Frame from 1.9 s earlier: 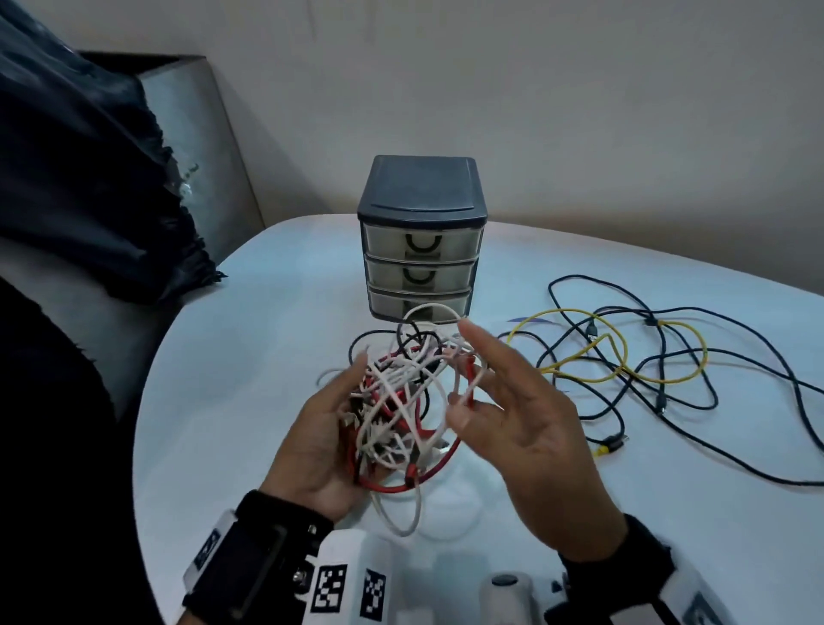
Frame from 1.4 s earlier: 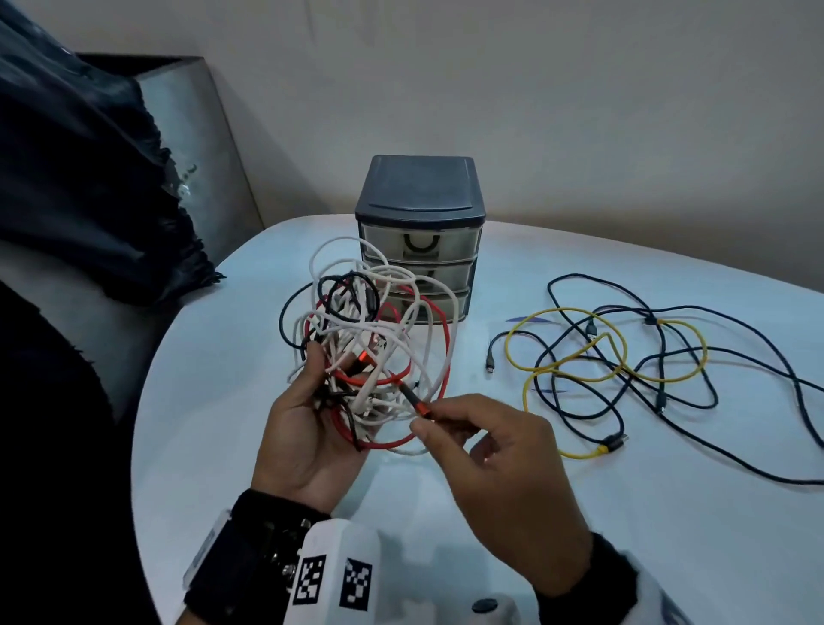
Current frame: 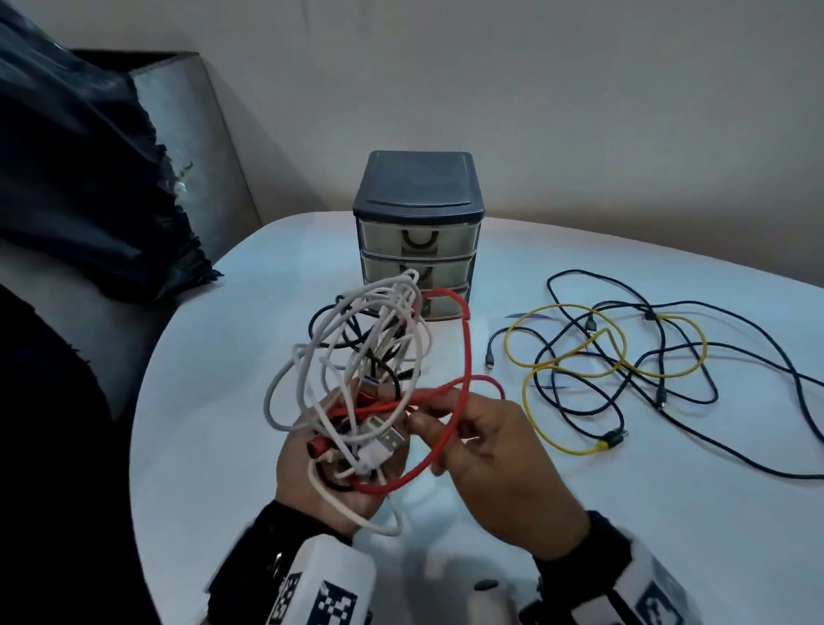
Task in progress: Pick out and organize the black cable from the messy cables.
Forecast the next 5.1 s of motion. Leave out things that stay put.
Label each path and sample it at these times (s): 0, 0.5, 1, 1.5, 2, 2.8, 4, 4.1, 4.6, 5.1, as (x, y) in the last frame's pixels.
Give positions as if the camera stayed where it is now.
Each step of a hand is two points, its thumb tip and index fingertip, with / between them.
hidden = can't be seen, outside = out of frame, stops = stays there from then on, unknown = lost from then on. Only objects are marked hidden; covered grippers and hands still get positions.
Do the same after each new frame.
tangled bundle of white and black cables: (344, 370) (342, 374) (372, 355) (432, 394) (445, 425) (445, 442) (442, 437) (440, 441) (412, 424) (384, 411)
red USB cable: (431, 393) (455, 347) (437, 393) (441, 342) (445, 372) (445, 399) (516, 338) (516, 336) (621, 446) (586, 406)
right hand: (414, 414)/(395, 402) (525, 362)/(522, 369) (541, 348)/(535, 344) (523, 340)/(515, 323) (482, 410)/(468, 403) (500, 407)/(473, 388) (576, 372)/(559, 313) (516, 394)/(488, 345) (725, 277)/(694, 290) (792, 261)/(716, 251)

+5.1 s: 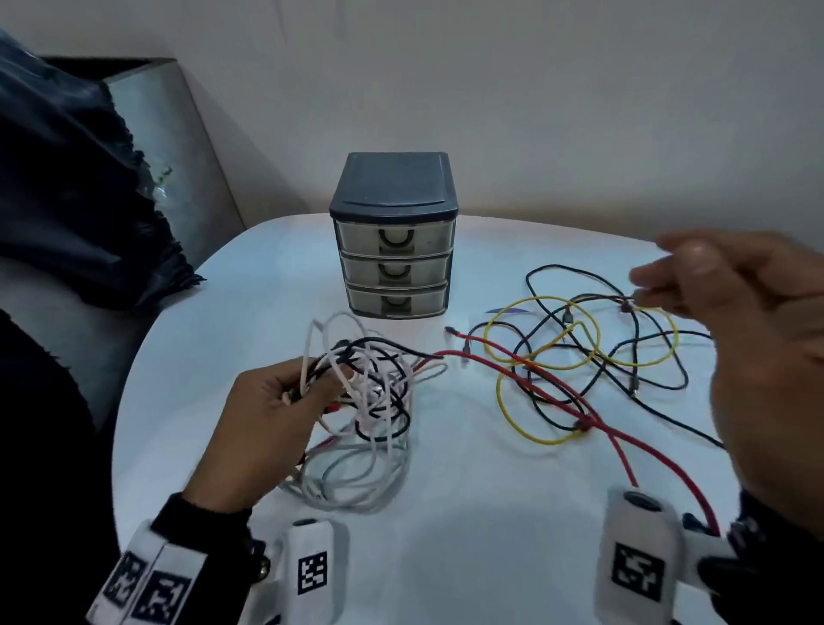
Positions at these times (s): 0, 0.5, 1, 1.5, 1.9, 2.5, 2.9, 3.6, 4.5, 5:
tangled bundle of white and black cables: (360, 406) (320, 346) (375, 398) (331, 362) (341, 362) (305, 369) (279, 351) (325, 369) (262, 366) (331, 389)
red USB cable: (554, 393) (505, 372) (459, 353) (471, 338) (402, 374) (421, 349) (365, 366) (403, 367) (519, 288) (491, 307)
left hand: (343, 367)/(355, 380) (304, 336)/(304, 359) (362, 393)/(377, 376) (293, 333)/(293, 358) (340, 354)/(362, 344) (277, 353)/(312, 339) (243, 351)/(277, 330) (291, 342)/(296, 372) (232, 340)/(225, 374) (292, 365)/(309, 382)
right hand: (711, 245)/(655, 240) (524, 299)/(515, 300) (479, 347)/(464, 347) (517, 321)/(507, 317) (458, 373)/(444, 359) (495, 346)/(492, 315) (394, 457)/(394, 423) (425, 383)/(437, 330) (720, 303)/(713, 308) (637, 274)/(650, 249)

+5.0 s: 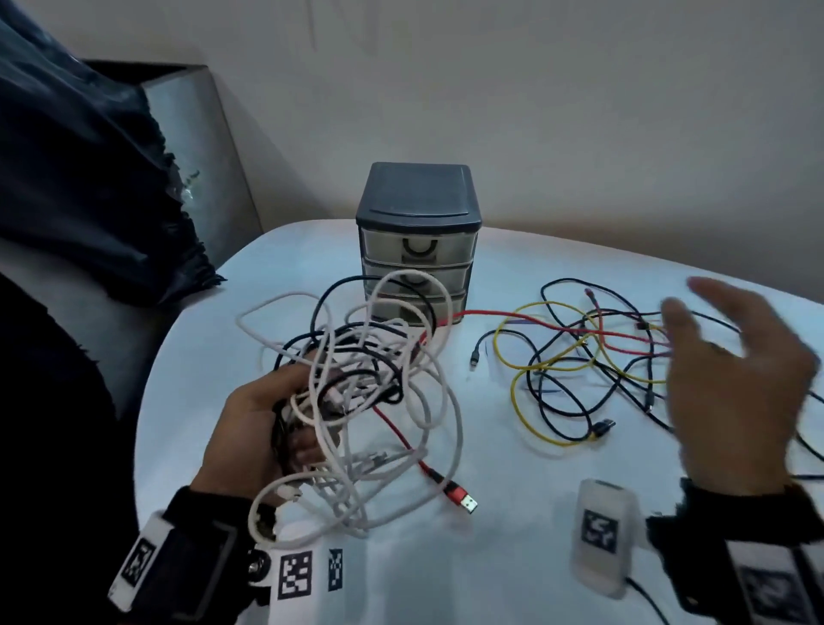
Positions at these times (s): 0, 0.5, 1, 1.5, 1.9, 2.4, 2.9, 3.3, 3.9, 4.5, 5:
tangled bundle of white and black cables: (360, 393) (393, 429) (363, 420) (397, 441) (398, 449) (392, 457) (370, 383) (359, 356) (338, 348) (329, 339) (340, 344)
red USB cable: (521, 320) (609, 363) (613, 308) (536, 312) (604, 358) (629, 361) (600, 370) stops
left hand: (325, 368)/(338, 385) (372, 369)/(374, 401) (335, 360)/(336, 399) (378, 386)/(374, 434) (381, 413)/(375, 454) (390, 412)/(370, 461) (339, 349)/(363, 357) (334, 343)/(361, 332) (296, 339)/(326, 317) (302, 336)/(320, 302) (325, 382)/(336, 332)
right hand: (663, 292)/(676, 269) (497, 363)/(490, 373) (774, 297)/(772, 298) (556, 347)/(577, 264) (492, 351)/(487, 393) (565, 322)/(551, 321) (540, 336)/(527, 332) (461, 377)/(453, 374) (480, 361)/(480, 366) (397, 434)/(395, 430) (391, 424)/(385, 451)

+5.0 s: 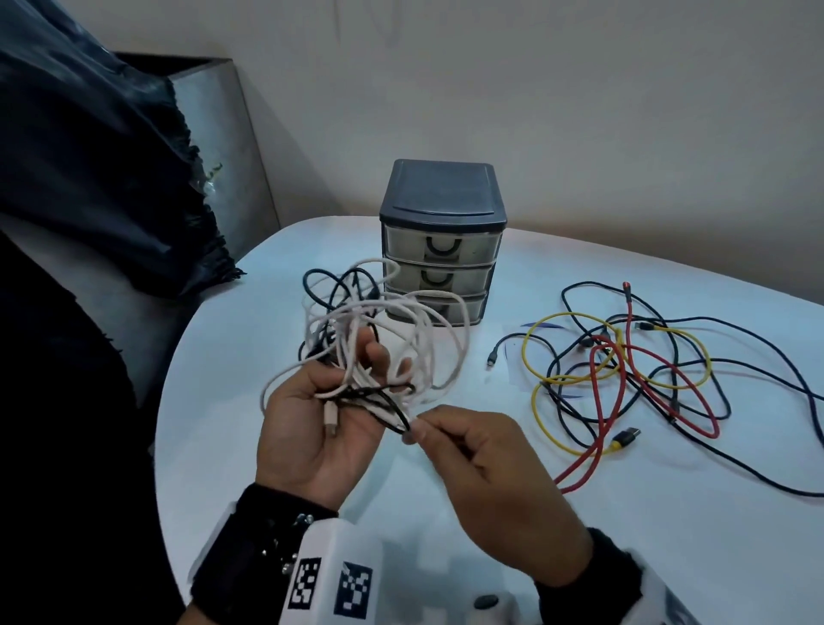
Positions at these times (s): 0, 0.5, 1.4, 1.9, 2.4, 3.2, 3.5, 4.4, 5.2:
tangled bundle of white and black cables: (367, 341) (363, 340) (383, 339) (408, 344) (441, 373) (423, 375) (454, 397) (405, 406) (347, 366)
white cable: hidden hidden hidden hidden hidden hidden (529, 306) (523, 357) (536, 433)
left hand: (351, 379)/(363, 329) (348, 354)/(359, 330) (396, 353)/(415, 335) (425, 376)/(439, 387) (459, 407)/(468, 400) (429, 402)/(445, 387) (437, 422)/(457, 410) (377, 402)/(412, 393) (323, 360)/(341, 365)
right hand: (416, 424)/(409, 452) (433, 428)/(433, 454) (437, 412)/(430, 440) (522, 355)/(514, 359) (536, 345)/(510, 359) (596, 318)/(587, 333) (538, 319)/(532, 348) (697, 336)/(711, 292) (639, 339)/(668, 319)

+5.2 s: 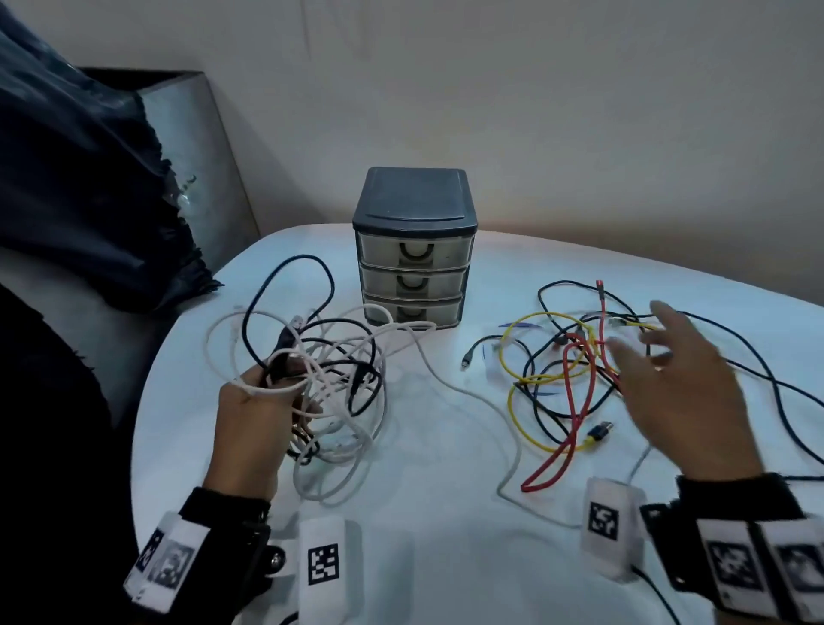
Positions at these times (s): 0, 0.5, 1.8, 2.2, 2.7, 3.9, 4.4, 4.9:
tangled bundle of white and black cables: (322, 374) (358, 394) (308, 378) (359, 380) (371, 388) (387, 400) (333, 372) (317, 369)
white cable: (509, 432) (492, 385) (671, 341) (636, 405) stops
light grey cable: hidden hidden hidden hidden hidden (504, 405) (486, 349) (436, 368)
left hand: (298, 369)/(315, 374) (340, 382)/(361, 385) (279, 377)/(302, 369) (331, 383)/(359, 373) (384, 388)/(394, 378) (372, 379)/(396, 382) (316, 353)/(335, 358) (297, 351)/(316, 349)
right hand: (604, 335)/(633, 315) (474, 374)/(460, 374) (767, 318)/(745, 309) (525, 335)/(524, 322) (464, 365)/(457, 374) (611, 322)/(598, 331) (559, 327)/(555, 313) (465, 392)/(486, 335)

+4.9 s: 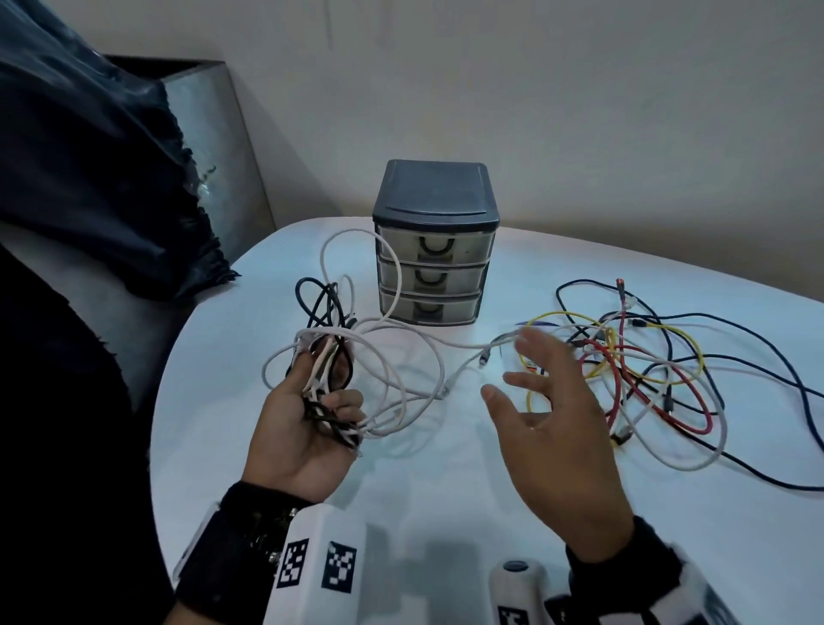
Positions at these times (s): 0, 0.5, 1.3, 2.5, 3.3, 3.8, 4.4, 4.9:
tangled bundle of white and black cables: (337, 361) (341, 361) (344, 356) (410, 382) (336, 365) (304, 359) (317, 351) (393, 377)
light grey cable: (457, 363) (455, 364) (560, 336) (526, 408) (429, 401) (460, 364) (719, 298) (688, 395)
left hand: (317, 343)/(337, 341) (319, 350)/(342, 336) (314, 335)/(325, 338) (384, 357)/(403, 390) (326, 354)/(332, 360) (296, 340)/(290, 348) (302, 331)/(303, 346) (396, 394)/(411, 354)
right hand: (486, 389)/(509, 332) (437, 426)/(431, 390) (812, 314)/(784, 325) (591, 330)/(575, 342) (427, 442)/(436, 405) (486, 378)/(476, 407) (734, 308)/(703, 310) (500, 376)/(506, 354)

